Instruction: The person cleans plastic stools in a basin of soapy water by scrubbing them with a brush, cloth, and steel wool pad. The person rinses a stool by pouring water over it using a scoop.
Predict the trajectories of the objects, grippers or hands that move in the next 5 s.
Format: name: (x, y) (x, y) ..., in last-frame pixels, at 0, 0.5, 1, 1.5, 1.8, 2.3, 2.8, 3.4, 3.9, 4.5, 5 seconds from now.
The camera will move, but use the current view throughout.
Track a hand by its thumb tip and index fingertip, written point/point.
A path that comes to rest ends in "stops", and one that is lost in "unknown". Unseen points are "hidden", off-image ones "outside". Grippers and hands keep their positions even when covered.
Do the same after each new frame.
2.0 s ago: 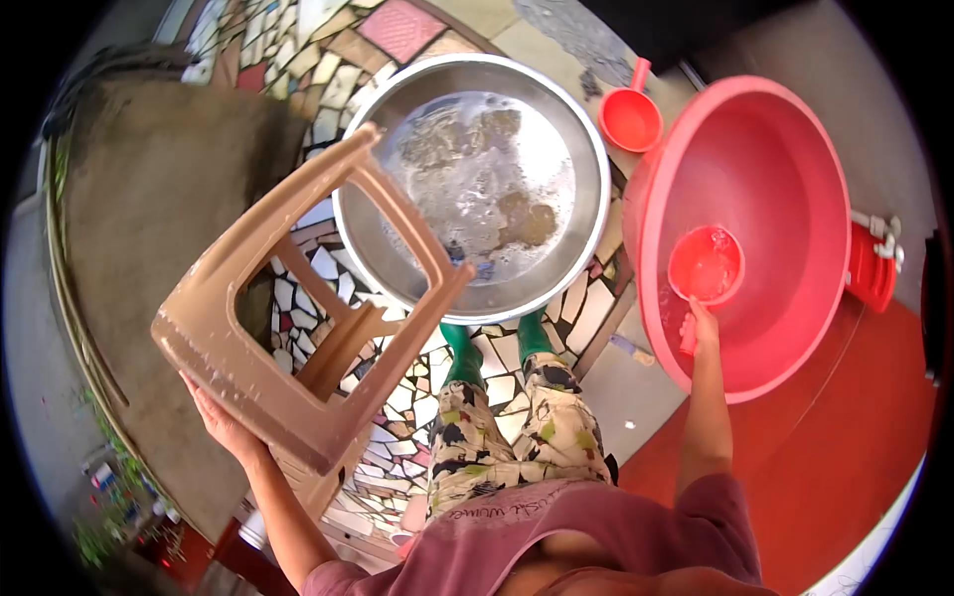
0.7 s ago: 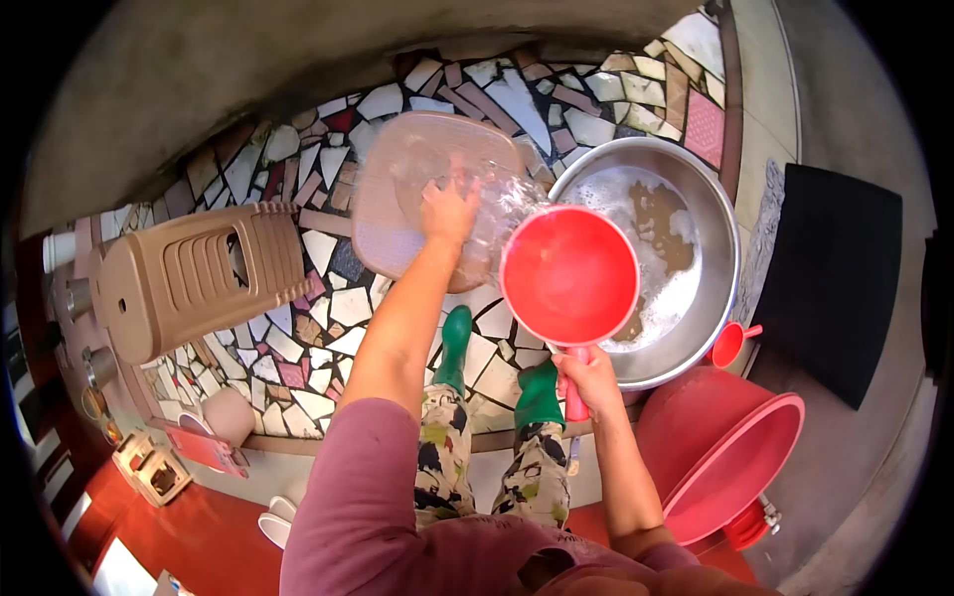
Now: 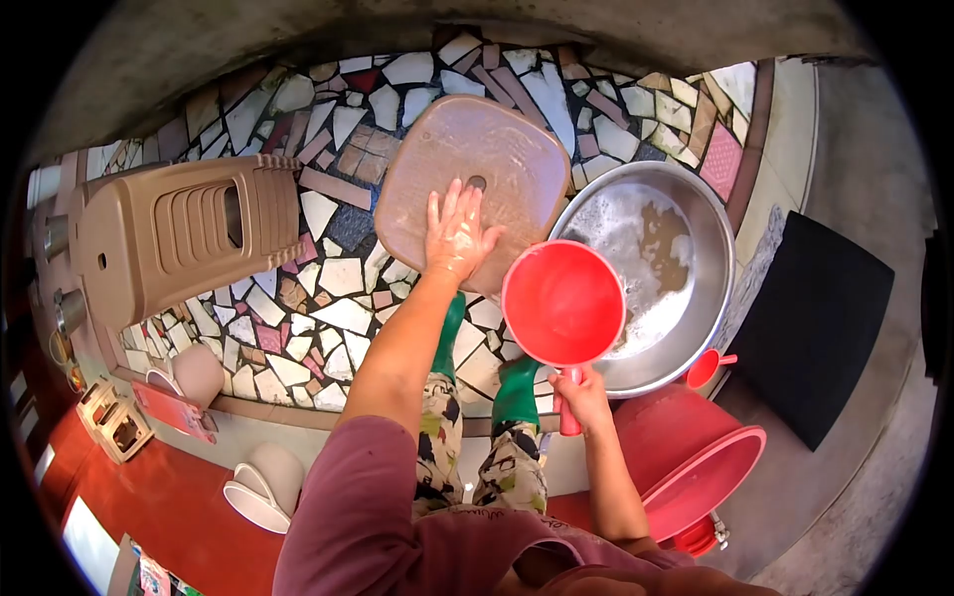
tan plastic stool: (471, 191) (471, 191) (476, 193) (431, 192) (420, 203) (414, 223) (414, 246) (430, 230) (480, 190) (512, 263) (439, 223)
red water scoop: (563, 305) (601, 349) (599, 356) (540, 321) (526, 288) (576, 265) (598, 273) (599, 259) (736, 462) (670, 468) (694, 492)
left hand: (497, 228)/(476, 188) (424, 255)/(410, 219) (532, 170)/(488, 143) (348, 215)/(328, 203) (322, 265)/(328, 252) (312, 271)/(331, 263) (292, 249)/(319, 251) (345, 201)/(338, 190) (477, 245)/(465, 182) (526, 327)/(539, 306) (456, 288)/(456, 273)
right hand: (551, 377)/(557, 375) (577, 410)/(579, 405) (571, 414)/(571, 408) (523, 398)/(527, 391) (509, 368)/(515, 358) (554, 331)/(560, 330) (573, 322)/(576, 325) (574, 320)/(581, 317) (701, 465)/(697, 467) (648, 473)/(640, 474) (669, 515)/(667, 502)

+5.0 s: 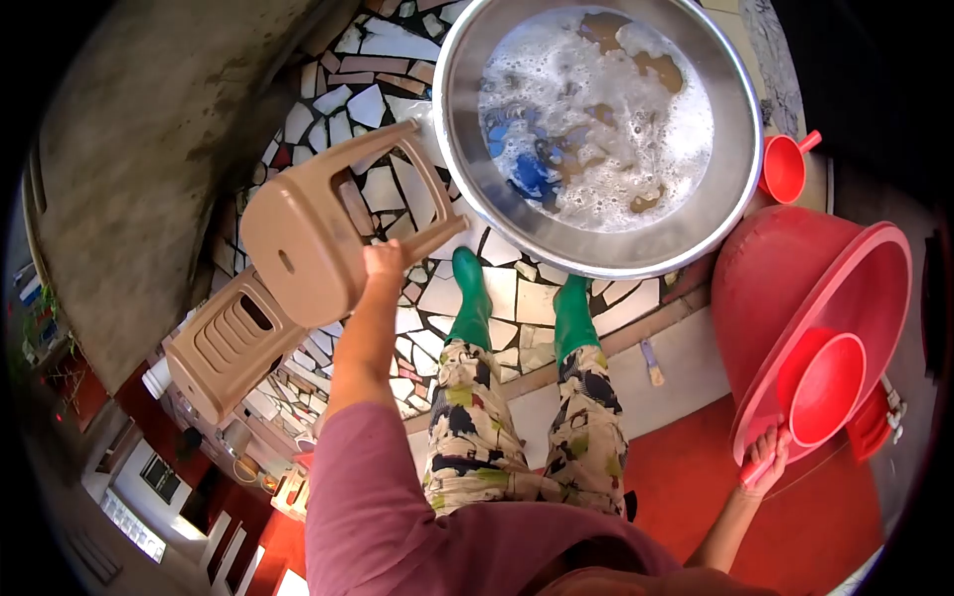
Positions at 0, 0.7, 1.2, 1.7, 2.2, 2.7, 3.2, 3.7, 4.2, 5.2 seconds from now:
tan plastic stool: (340, 226) (244, 226) (236, 182) (241, 192) (227, 209) (183, 232) (194, 236) (336, 116) (522, 130) (555, 157)
red water scoop: (820, 387) (451, 308) (394, 226) (345, 237) (362, 226) (468, 186) (684, 252) (829, 374) (811, 355) (592, 324)
left hand: (395, 262)/(389, 249) (230, 320)/(218, 316) (245, 255)/(233, 254) (228, 253)/(225, 258) (253, 280)/(221, 292) (214, 293)/(184, 302) (229, 357)/(195, 353) (365, 223)/(319, 208) (503, 266)/(489, 242) (501, 284)/(501, 279)
right hand: (783, 438)/(781, 414) (468, 442)/(478, 430) (404, 329)/(418, 320) (362, 330)/(380, 303) (374, 318)/(390, 301) (457, 261)/(469, 263) (630, 325)/(628, 324) (803, 390)/(791, 399) (785, 383)/(778, 380) (587, 414)/(602, 389)

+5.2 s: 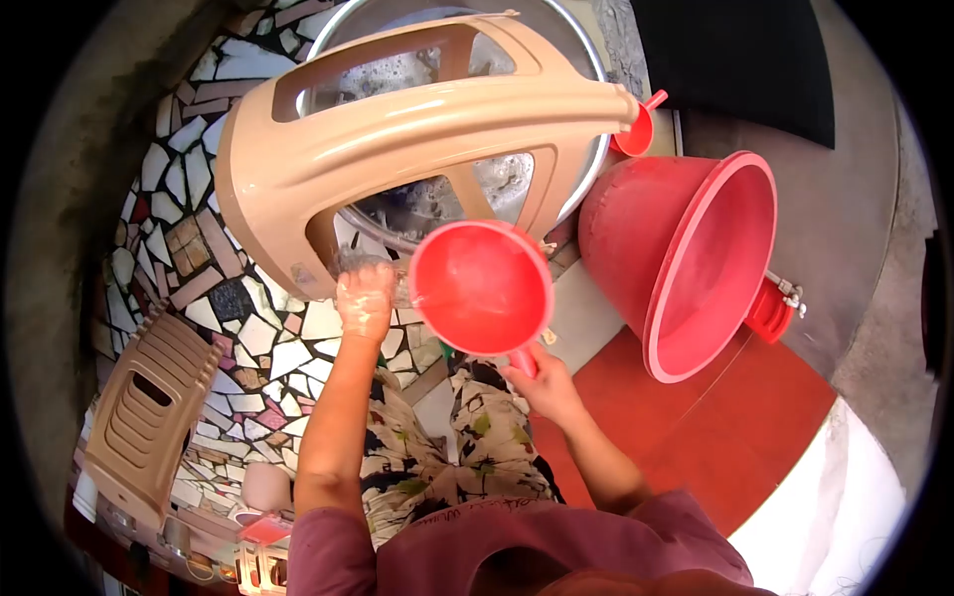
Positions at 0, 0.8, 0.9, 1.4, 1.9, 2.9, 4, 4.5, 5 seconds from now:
tan plastic stool: (417, 149) (422, 214) (419, 215) (413, 223) (415, 220) (259, 194) (60, 442) (81, 522) (129, 530)
red water scoop: (481, 289) (573, 284) (569, 281) (518, 193) (574, 232) (673, 315) hidden (683, 397) (683, 397)
left hand: (385, 280)/(383, 275) (348, 303)/(346, 302) (350, 303)/(350, 300) (354, 304)/(354, 302) (340, 299)/(336, 297) (274, 252)/(258, 232) (147, 431)/(138, 404) (123, 475)/(105, 453) (138, 474)/(125, 461)
right hand: (503, 369)/(509, 344) (573, 308)/(574, 301) (572, 305)/(573, 292) (555, 285)/(554, 266) (578, 258)/(585, 246) (666, 327)/(683, 317) (58, 362)/(86, 377) outside/(175, 591) outside/(232, 594)

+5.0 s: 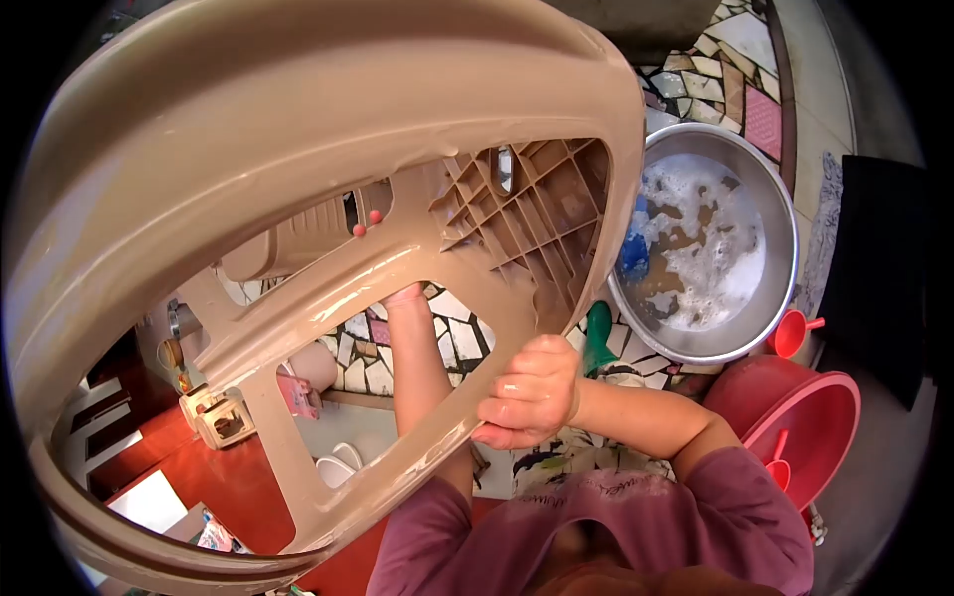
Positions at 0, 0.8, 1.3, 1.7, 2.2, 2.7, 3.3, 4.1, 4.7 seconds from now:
tan plastic stool: (328, 268) (372, 276) (509, 193) (489, 162) (487, 263) (474, 257) (443, 215) (483, 218) (425, 298)
left hand: (349, 252)/(356, 231) (396, 263)/(408, 243) (381, 276)/(406, 289) (381, 279)/(413, 291) (382, 338)/(402, 340) (351, 342)/(387, 328) (351, 329)/(370, 347) (353, 276)/(363, 259) (371, 359)/(397, 336)
right hand: (474, 425)/(488, 404) (493, 362)/(512, 350) (671, 226)/(649, 209) (562, 314)/(538, 307) (511, 339)/(521, 321) (538, 335)/(523, 319) (516, 334)/(516, 313) (499, 252)/(514, 262) (466, 236)/(459, 247)

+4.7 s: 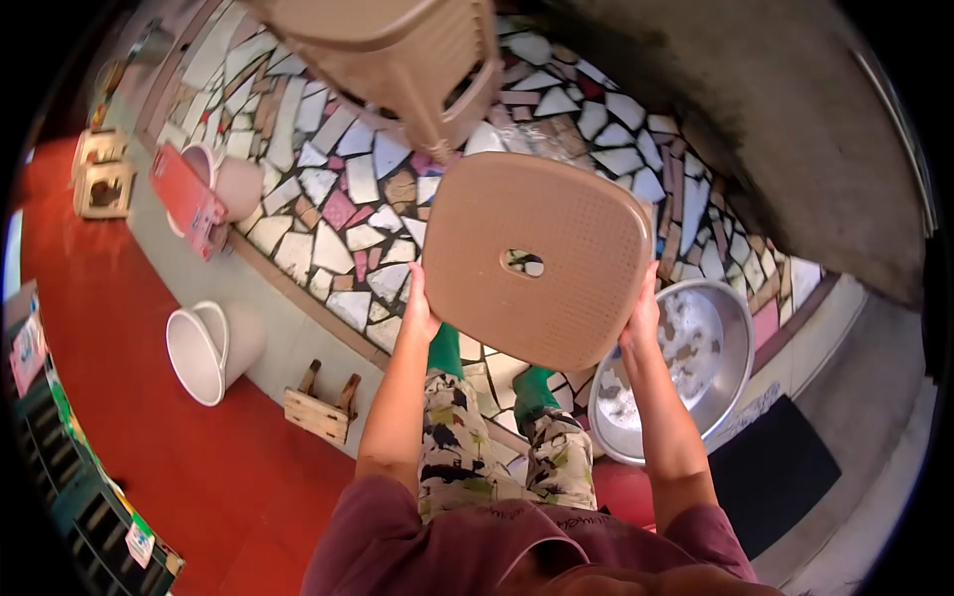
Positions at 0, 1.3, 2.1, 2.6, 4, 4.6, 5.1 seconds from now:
tan plastic stool: (537, 261) (271, 246) (271, 246) (271, 246) hidden hidden hidden
tan plastic stool: (380, 45) (380, 45) (373, 29) (369, 32) outside outside (771, 402)
left hand: (402, 263)/(441, 258) (238, 210)/(239, 212) outside outside outside unknown
right hand: (656, 267)/(622, 258) (468, 96)/(467, 100) (464, 25)/(459, 28) (474, 21)/(462, 31) outside (894, 246)/(835, 159) (613, 516)/(614, 507)

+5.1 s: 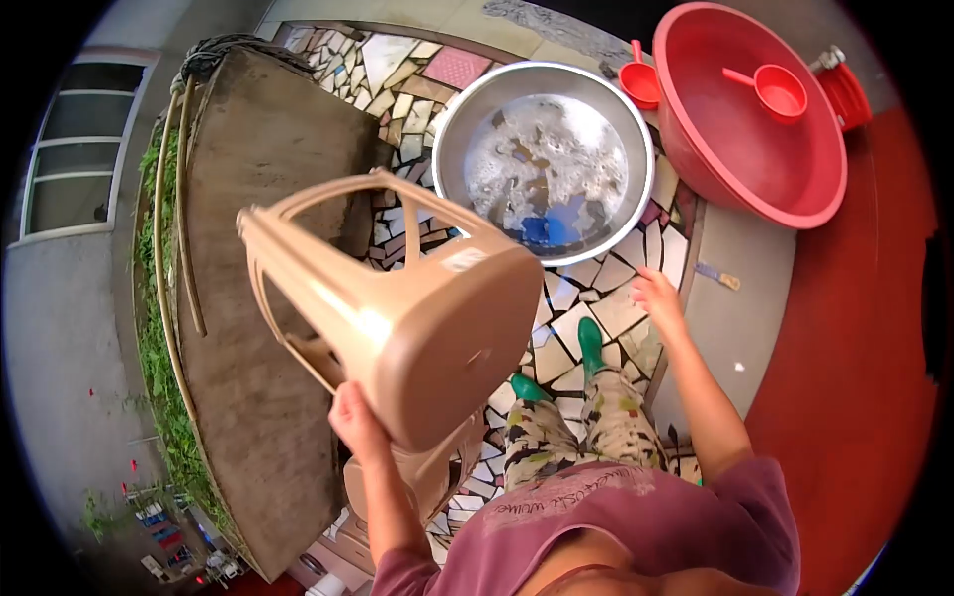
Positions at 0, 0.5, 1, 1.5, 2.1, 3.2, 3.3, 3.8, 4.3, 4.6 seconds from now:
tan plastic stool: (395, 305) (478, 174) (523, 151) (535, 167) (534, 194) (523, 159) (522, 157) (525, 157) (539, 159) (537, 160)
blue cloth: (543, 231) hidden hidden hidden hidden (611, 211) (611, 195) (599, 192) (586, 179) (566, 150)
left hand: (345, 382)/(366, 399) (513, 258)/(481, 261) (526, 200)/(498, 196) (541, 177)/(520, 173) (532, 200)/(512, 196) (497, 191)/(491, 205) (495, 191)/(491, 202) (476, 183)/(481, 187) (554, 206)/(539, 187) (558, 201)/(541, 201)
right hand: (640, 280)/(637, 272) (628, 277)/(620, 276) (586, 226)/(577, 225) (534, 235)/(535, 236) (579, 242)/(579, 241) (591, 216)/(595, 202) (587, 212)/(591, 197) (602, 203)/(609, 194) (580, 192)/(584, 177) (556, 167)/(555, 150)

